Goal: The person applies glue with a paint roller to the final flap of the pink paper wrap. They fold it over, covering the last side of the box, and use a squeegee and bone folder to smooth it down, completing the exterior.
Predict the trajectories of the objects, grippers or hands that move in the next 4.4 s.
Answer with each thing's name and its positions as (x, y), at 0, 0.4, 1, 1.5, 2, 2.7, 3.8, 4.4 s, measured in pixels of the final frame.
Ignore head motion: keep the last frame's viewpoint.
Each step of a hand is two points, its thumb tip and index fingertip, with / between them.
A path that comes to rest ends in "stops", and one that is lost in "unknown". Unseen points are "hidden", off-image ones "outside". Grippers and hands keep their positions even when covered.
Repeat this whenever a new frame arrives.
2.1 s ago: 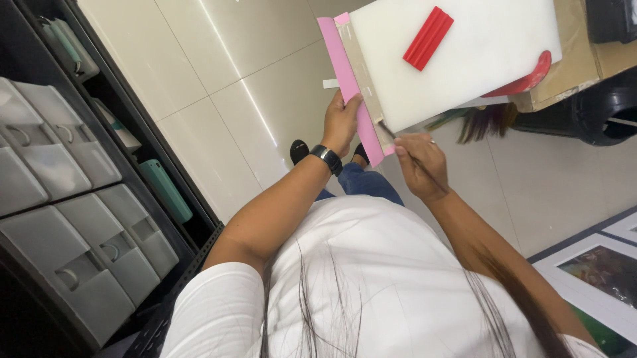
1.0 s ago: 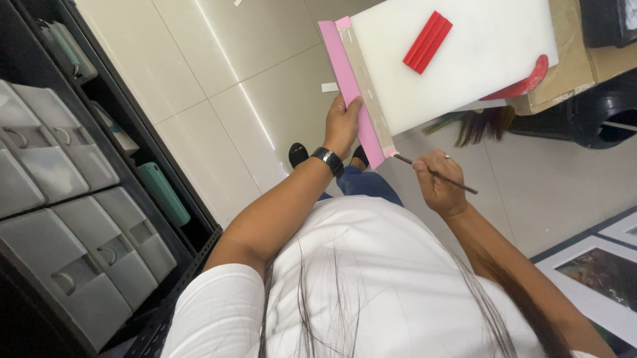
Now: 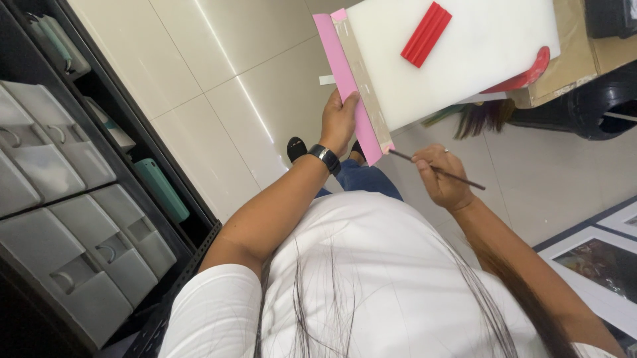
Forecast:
thin glue brush: (435, 169) (442, 166) (424, 144) (421, 114) (394, 82) (382, 94) (384, 53) (394, 23)
left hand: (356, 91)/(354, 87) (356, 92)/(352, 87) (354, 90)/(354, 88) (352, 90)/(352, 85) (353, 90)/(352, 86) (350, 88)/(352, 84) (348, 87)/(348, 81) (341, 90)/(351, 85)
right hand: (418, 161)/(413, 161) (424, 158)/(418, 159) (404, 132)/(405, 139) (405, 99)/(402, 108) (376, 72)/(379, 80) (364, 86)/(366, 89) (363, 45)/(368, 54) (372, 21)/(380, 40)

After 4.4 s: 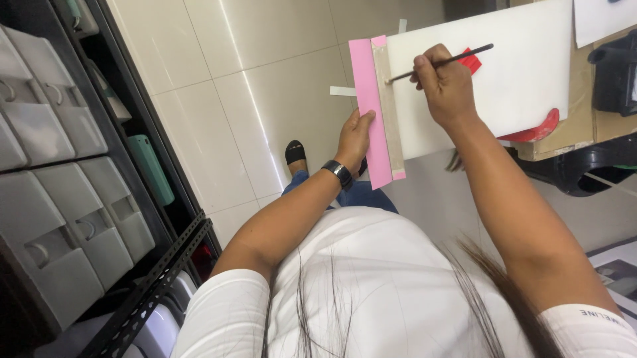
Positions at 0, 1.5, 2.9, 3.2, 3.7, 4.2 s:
thin glue brush: (440, 64) (427, 88) (405, 68) (441, 8) outside (442, 5)
right hand: (421, 57)/(422, 75) (405, 79)/(411, 86) (390, 58)/(397, 68) outside/(423, 17) outside/(423, 6) outside/(425, 14)

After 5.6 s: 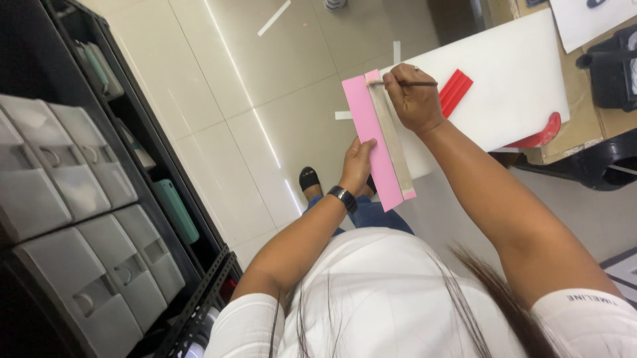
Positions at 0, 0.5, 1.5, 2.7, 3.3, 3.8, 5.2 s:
pink paper-wrapped box: (378, 139) (379, 140) (377, 140) (395, 138) (398, 126) (398, 123) (403, 120)
thin glue brush: (403, 84) (423, 94) (422, 159) outside hidden hidden hidden
red squeegee: (453, 92) (453, 92) (453, 92) (453, 92) (454, 71) (354, 157) (377, 148)
left hand: (372, 140)/(376, 136) (375, 138)/(375, 135) (373, 139)/(373, 136) (394, 146)/(391, 140) (381, 147)/(388, 127) (387, 130)/(403, 124) (366, 123)/(398, 122)
right hand: (389, 74)/(394, 88) (405, 86)/(410, 99) (408, 151)/(406, 148) outside (441, 84)/(463, 72) (372, 140)/(351, 149) (405, 123)/(374, 132)

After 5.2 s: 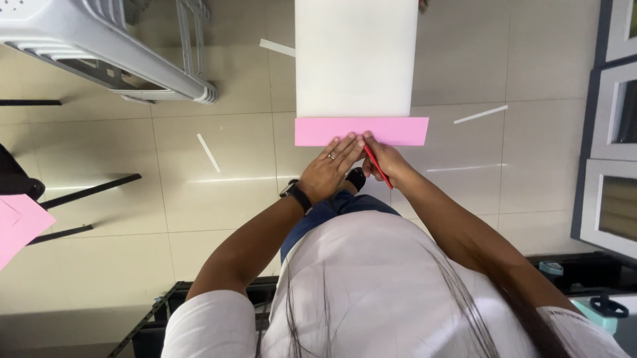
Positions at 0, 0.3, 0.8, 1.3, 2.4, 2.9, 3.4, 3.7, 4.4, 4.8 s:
red squeegee: (377, 165) (403, 161) (435, 138) (409, 137) (411, 139) (366, 135) (300, 136) (301, 134) (295, 130) (289, 141)
left hand: (350, 165)/(363, 142) (347, 158)/(361, 128) (341, 151)/(357, 118) (338, 150)/(352, 118) (321, 151)/(299, 111) (318, 149)/(297, 111) stops
right hand: (366, 131)/(360, 157) (406, 138)/(418, 137) (430, 145)/(454, 125) (402, 149)/(412, 135) (404, 146)/(428, 127) (363, 147)/(370, 130) (298, 149)/(306, 121) (304, 146)/(305, 117) (305, 142)/(286, 127) (298, 144)/(282, 135)

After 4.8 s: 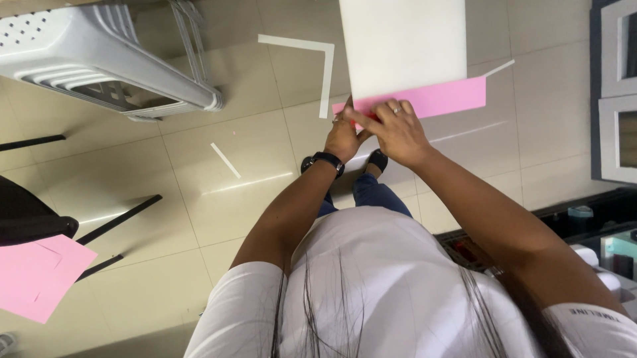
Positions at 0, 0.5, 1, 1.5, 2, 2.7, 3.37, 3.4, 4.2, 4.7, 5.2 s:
red squeegee: (358, 122) (434, 106) (360, 117) (499, 91) (448, 99) (480, 100) (476, 96) (471, 96) (465, 96) (467, 92) (448, 94)
left hand: (378, 126)/(355, 93) (382, 127)/(355, 92) (367, 129)/(359, 106) (373, 127)/(359, 104) (372, 132)/(354, 106) (373, 131)/(355, 111) (381, 129)/(354, 98) (384, 129)/(354, 95) (384, 128)/(354, 106) stops
right hand: (371, 123)/(354, 116) (430, 120)/(446, 98) (361, 129)/(367, 103) (496, 111)/(525, 78) (448, 119)/(458, 104) (480, 116)/(499, 88) (486, 102)/(483, 81) (482, 103)/(474, 85) (479, 97)/(464, 83) (481, 96)/(469, 80) (465, 95)/(450, 80)

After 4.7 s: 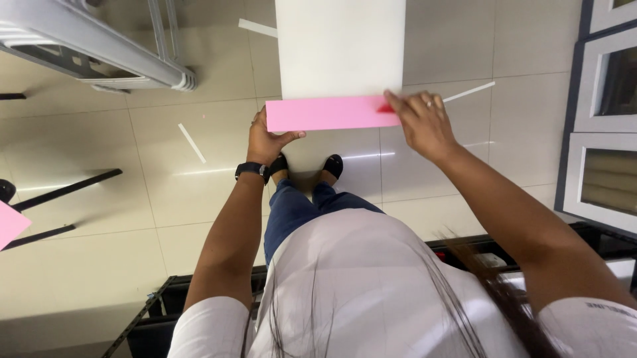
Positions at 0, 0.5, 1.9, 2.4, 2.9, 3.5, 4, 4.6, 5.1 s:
pink paper-wrapped box: (334, 113) (335, 113) (339, 115) (348, 113) stops
red squeegee: (385, 108) (366, 107) (336, 111) (324, 123) (297, 109) (277, 113) (309, 113) (284, 115) (303, 101)
left hand: (306, 133)/(280, 108) (307, 133)/(280, 106) (308, 133)/(281, 103) (317, 134)/(289, 103) stops
right hand: (400, 114)/(387, 96) (383, 111)/(366, 94) (350, 116)/(331, 96) (342, 125)/(320, 111) (315, 114)/(294, 96) (295, 115)/(270, 98) (324, 116)/(305, 99) (302, 123)/(278, 102) (322, 111)/(308, 81)

